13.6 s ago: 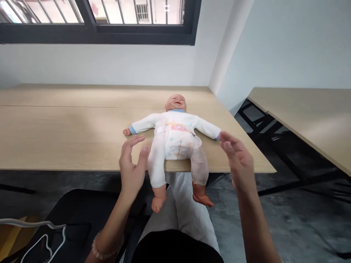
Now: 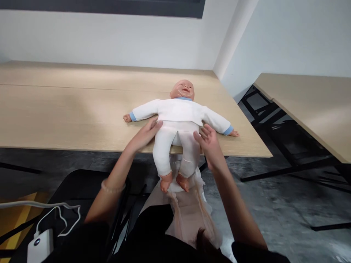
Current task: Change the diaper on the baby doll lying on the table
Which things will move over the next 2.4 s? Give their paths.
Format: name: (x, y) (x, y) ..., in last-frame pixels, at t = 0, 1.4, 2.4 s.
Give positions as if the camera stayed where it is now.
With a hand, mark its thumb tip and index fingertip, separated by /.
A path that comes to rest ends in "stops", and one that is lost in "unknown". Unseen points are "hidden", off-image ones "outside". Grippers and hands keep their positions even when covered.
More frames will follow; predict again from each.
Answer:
left hand: (165, 124)/(165, 118) (181, 195)/(173, 183) unknown
right hand: (194, 138)/(205, 128) (195, 189)/(195, 188) (199, 177)/(190, 178)

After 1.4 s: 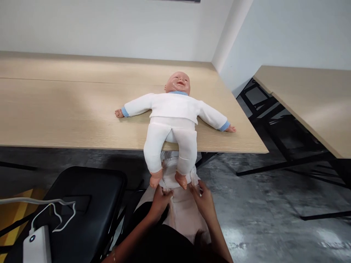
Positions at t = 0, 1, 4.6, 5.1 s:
white printed diaper: (181, 199) (180, 199) hidden (175, 149)
right hand: (189, 185)/(190, 183) (194, 173)/(185, 174) unknown

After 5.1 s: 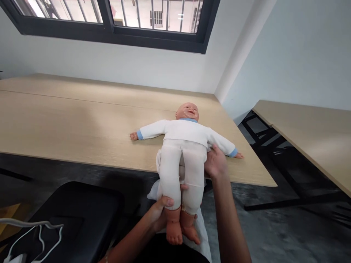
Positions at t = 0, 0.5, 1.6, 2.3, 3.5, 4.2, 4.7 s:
white printed diaper: (182, 174) (181, 177) (185, 170) (184, 172) (181, 177) (178, 181) (182, 156)
left hand: (173, 202)/(184, 189) (155, 156)/(156, 159) (170, 146)/(167, 142) (155, 145)/(155, 143) (166, 172)/(163, 150) (162, 179)/(160, 153) unknown
right hand: (210, 142)/(202, 141) (185, 170)/(209, 151) (200, 160)/(209, 145) (197, 162)/(206, 149) (205, 175)/(203, 154) (187, 197)/(179, 189) (193, 138)/(190, 140)

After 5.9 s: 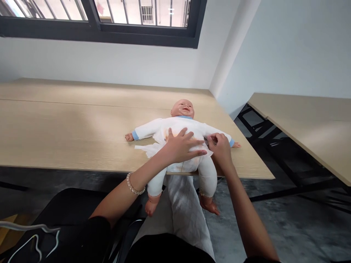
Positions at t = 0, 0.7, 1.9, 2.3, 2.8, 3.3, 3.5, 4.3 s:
left hand: (206, 154)/(204, 144) (202, 149)/(209, 150) (204, 147)/(199, 144) (203, 146)/(205, 140) (202, 146)/(205, 140) (190, 151)/(194, 142) (189, 151)/(195, 146) (189, 150)/(191, 148)
right hand: (209, 137)/(210, 140) (210, 149)/(210, 145) (212, 140)/(222, 137) (198, 134)/(208, 131) (195, 135)/(202, 131) (194, 136)/(197, 130) (194, 136)/(197, 127) (190, 136)/(190, 129)

